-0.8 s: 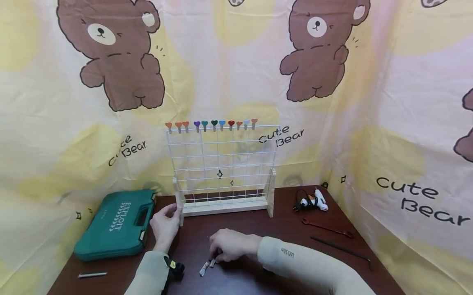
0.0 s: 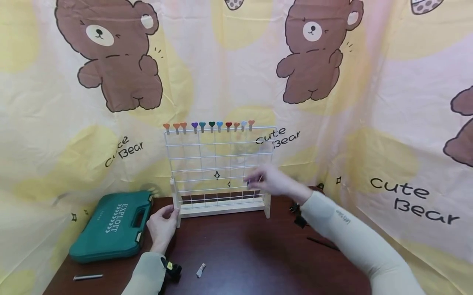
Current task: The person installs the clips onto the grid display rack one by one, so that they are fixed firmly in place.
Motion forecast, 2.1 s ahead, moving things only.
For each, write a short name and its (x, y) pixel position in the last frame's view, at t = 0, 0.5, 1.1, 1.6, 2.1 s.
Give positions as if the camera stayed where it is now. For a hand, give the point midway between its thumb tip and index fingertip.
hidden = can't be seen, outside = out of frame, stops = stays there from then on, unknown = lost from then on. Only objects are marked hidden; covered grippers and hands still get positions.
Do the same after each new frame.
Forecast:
wooden clip with dark blue heart: (248, 183) (263, 122) stops
right hand: (249, 186) (264, 121) (267, 122) (226, 205) (200, 273)

